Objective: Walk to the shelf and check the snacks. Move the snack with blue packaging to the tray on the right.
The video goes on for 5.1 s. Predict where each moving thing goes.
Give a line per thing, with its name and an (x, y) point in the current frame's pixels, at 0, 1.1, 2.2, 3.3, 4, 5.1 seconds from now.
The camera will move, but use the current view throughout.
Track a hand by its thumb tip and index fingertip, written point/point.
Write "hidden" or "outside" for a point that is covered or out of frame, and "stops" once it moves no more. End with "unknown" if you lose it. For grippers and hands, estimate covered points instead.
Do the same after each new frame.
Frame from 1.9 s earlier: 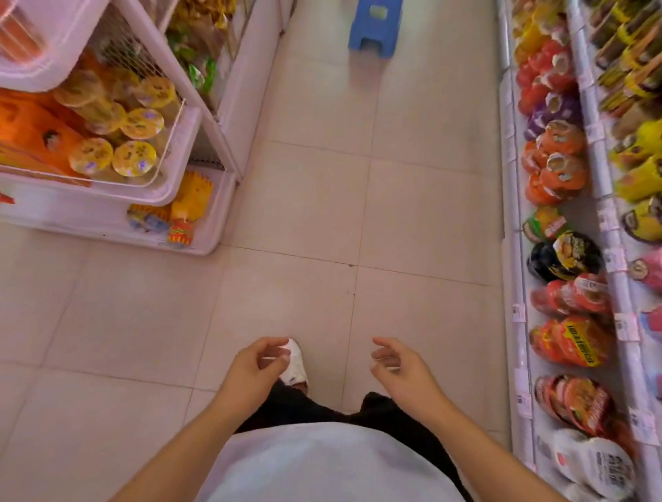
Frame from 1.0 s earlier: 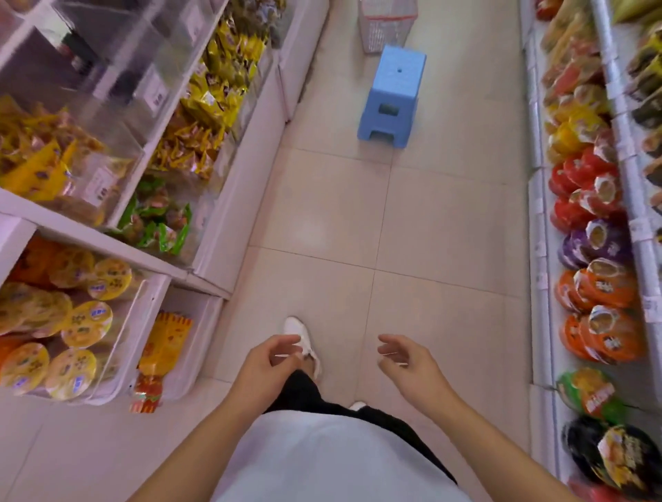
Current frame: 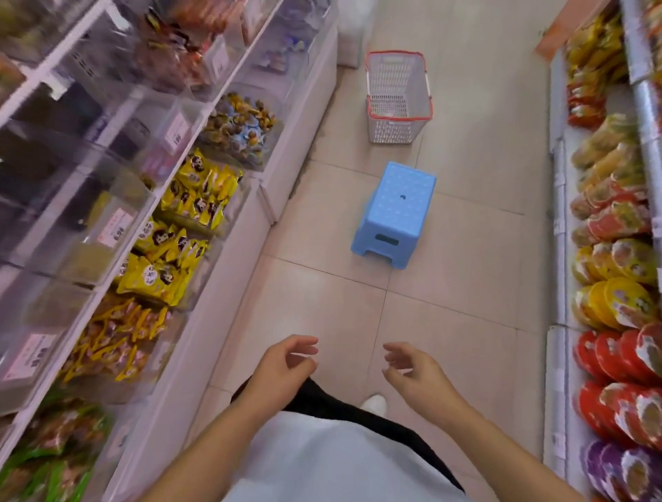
blue-wrapped egg snacks: hidden hidden hidden hidden (240, 123) (261, 69)
left hand: (314, 360)/(319, 343) (284, 94)/(286, 86) (257, 121)/(243, 120) (255, 134)/(243, 134) (252, 129)/(243, 126) (268, 80)/(251, 72)
right hand: (387, 369)/(382, 347) (341, 97)/(337, 95) (284, 97)/(271, 103) (255, 130)/(239, 121) (257, 129)/(243, 125) (257, 74)/(253, 76)

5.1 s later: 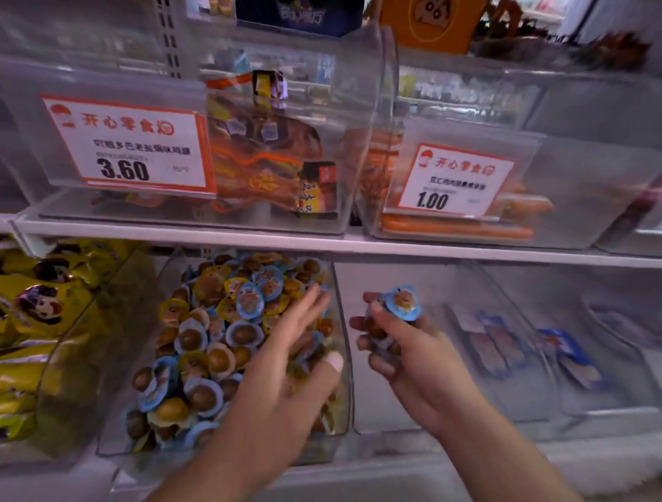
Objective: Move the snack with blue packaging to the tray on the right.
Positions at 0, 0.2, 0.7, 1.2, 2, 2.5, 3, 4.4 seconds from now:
blue-wrapped egg snacks: (394, 311) (396, 333) hidden hidden hidden hidden hidden hidden
blue-wrapped egg snacks: hidden hidden (220, 391) (229, 396) (329, 348) (384, 349) hidden hidden
left hand: (340, 345)/(326, 283) (264, 338)/(282, 328) (223, 420)/(230, 363) (244, 407)/(239, 372) (334, 370)/(330, 315) (297, 378)/(308, 348) (273, 396)/(272, 380) (217, 371)/(226, 340)
right hand: (367, 309)/(362, 303) (380, 347)/(385, 329) (308, 393)/(303, 345) (310, 373)/(296, 361) (325, 310)/(294, 313) (378, 347)/(380, 324) (309, 375)/(295, 351) (244, 395)/(243, 332)

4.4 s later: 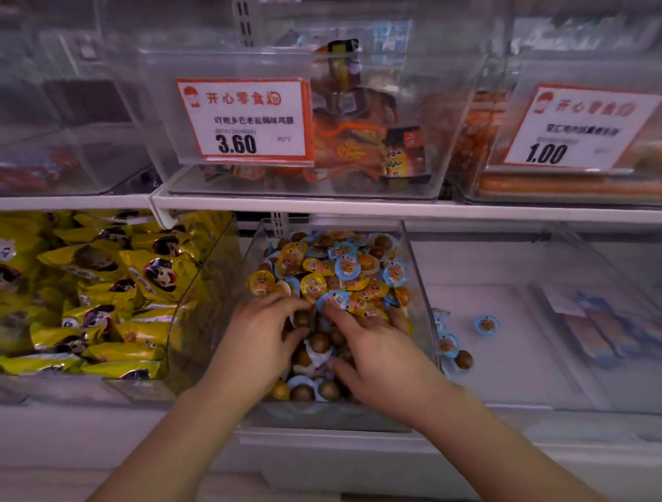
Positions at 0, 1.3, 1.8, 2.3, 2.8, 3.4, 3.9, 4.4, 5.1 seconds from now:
blue-wrapped egg snacks: (331, 305) (389, 291) (462, 367) hidden hidden hidden hidden hidden hidden
blue-wrapped egg snacks: hidden hidden hidden hidden (329, 338) (329, 387) (355, 338) (450, 318) (475, 359)
blue-wrapped egg snack: hidden hidden (317, 378) (262, 323) (272, 340) (283, 357) (315, 326) hidden hidden
left hand: (302, 338)/(309, 309) (347, 323)/(342, 281) (322, 326)/(335, 312) (286, 318)/(277, 316) (299, 366)/(289, 338) (291, 367)/(301, 328) (323, 281)/(331, 280) (470, 315)/(446, 248) (345, 332)/(338, 300)
right hand: (330, 360)/(324, 302) (369, 283)/(366, 276) (473, 300)/(459, 297) (335, 353)/(317, 322) (325, 337)/(320, 324) (292, 410)/(307, 381) (363, 300)/(344, 308) (430, 275)/(407, 279) (486, 281)/(468, 264)

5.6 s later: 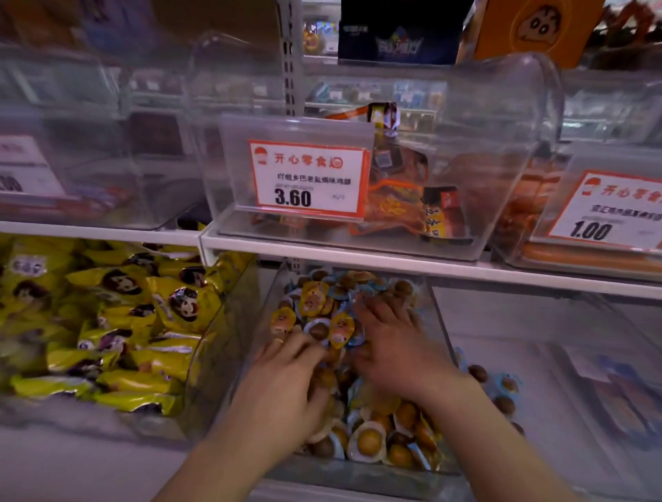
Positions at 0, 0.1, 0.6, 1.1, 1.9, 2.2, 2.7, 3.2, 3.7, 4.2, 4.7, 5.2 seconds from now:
blue-wrapped egg snacks: hidden hidden (380, 326) (375, 328) (366, 332) (387, 356) (401, 342) (522, 354) (496, 418) hidden hidden hidden
blue-wrapped egg snacks: hidden hidden hidden hidden hidden hidden hidden hidden (397, 326) (342, 329) (394, 304) (403, 323)
left hand: (323, 387)/(331, 362) (321, 362)/(323, 332) (316, 332)/(323, 316) (332, 352)/(325, 326) (352, 303)/(365, 306) (369, 333)/(386, 331) (392, 319)/(411, 290) (395, 362)/(399, 335) (326, 370)/(327, 357) (335, 349)/(333, 324) (355, 349)/(340, 317) (345, 359)/(350, 332)
right hand: (348, 349)/(351, 296) (340, 354)/(343, 304) (370, 327)/(369, 315) (345, 344)/(335, 304) (378, 296)/(338, 308) (388, 322)/(385, 331) (402, 315)/(368, 312) (508, 348)/(504, 325) (476, 322)/(455, 308) (334, 342)/(335, 301) (383, 305)/(385, 295) (393, 330)/(399, 309)

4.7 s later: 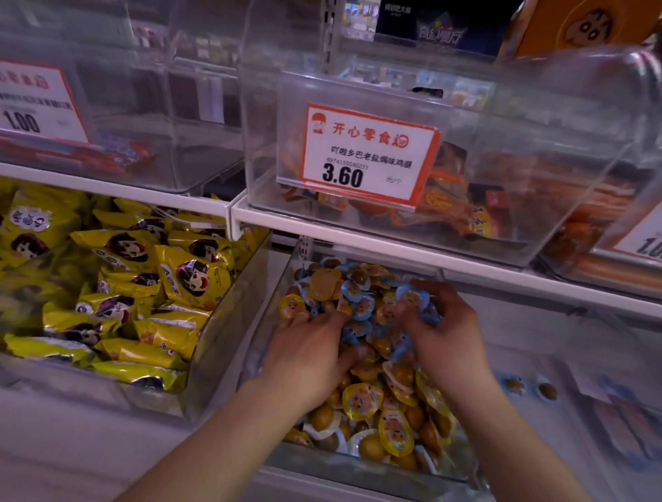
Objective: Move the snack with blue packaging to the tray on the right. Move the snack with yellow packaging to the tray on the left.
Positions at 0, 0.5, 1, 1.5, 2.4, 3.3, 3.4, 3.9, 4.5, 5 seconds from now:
blue-wrapped egg snacks: (413, 301) (421, 322) (430, 316) (513, 341) hidden hidden hidden hidden hidden hidden
blue-wrapped egg snack: hidden (347, 331) (372, 306) hidden hidden hidden hidden hidden hidden hidden
blue-wrapped egg snacks: hidden hidden hidden hidden (272, 387) (366, 332) (377, 332) (413, 336) (403, 350) (537, 409)
left hand: (366, 343)/(351, 308) (352, 352)/(360, 325) (379, 313)/(392, 290) (477, 369)/(474, 310) (242, 374)/(260, 354) (317, 367)/(332, 342) (344, 372)/(345, 330) (354, 355)/(342, 317) (426, 373)/(422, 339) (368, 369)/(367, 353)
right hand: (401, 301)/(406, 292) (412, 328)/(419, 307) (425, 312)/(424, 303) (521, 323)/(503, 324) (284, 394)/(278, 347) (356, 329)/(357, 325) (369, 327)/(364, 327) (392, 336)/(392, 321) (399, 324)/(381, 318) (536, 397)/(523, 378)

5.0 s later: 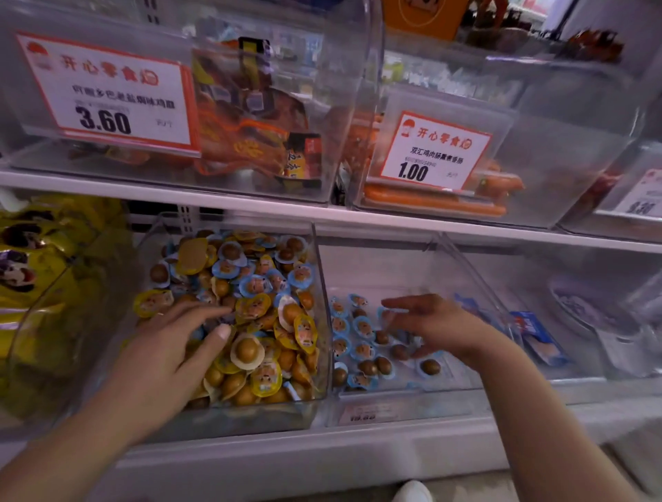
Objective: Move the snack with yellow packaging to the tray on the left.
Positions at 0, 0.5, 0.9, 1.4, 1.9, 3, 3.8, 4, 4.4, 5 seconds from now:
blue-wrapped egg snacks: hidden (133, 394) (138, 389) (187, 315) (229, 292) (370, 331) hidden hidden hidden hidden
blue-wrapped egg snacks: hidden hidden hidden hidden hidden hidden (228, 272) (227, 282) (287, 274) (369, 322)
blue-wrapped egg snack: hidden hidden hidden hidden hidden (184, 318) (163, 310) (153, 286) hidden hidden
left hand: (227, 326)/(233, 313) (114, 323)/(128, 303) (110, 360)/(131, 333) (156, 380)/(144, 383) (184, 301)/(187, 303) (170, 290)/(198, 287) (166, 312)/(177, 280) (164, 282)/(166, 252) (255, 319)/(242, 257) (267, 336)/(273, 305)
right hand: (389, 319)/(382, 306) (290, 282)/(271, 276) (121, 390)/(132, 341) (180, 331)/(175, 328) (224, 295)/(220, 288) (376, 266)/(365, 258) (220, 285)/(223, 272) (218, 268)/(205, 273) (265, 274)/(264, 269) (384, 279)/(374, 276)

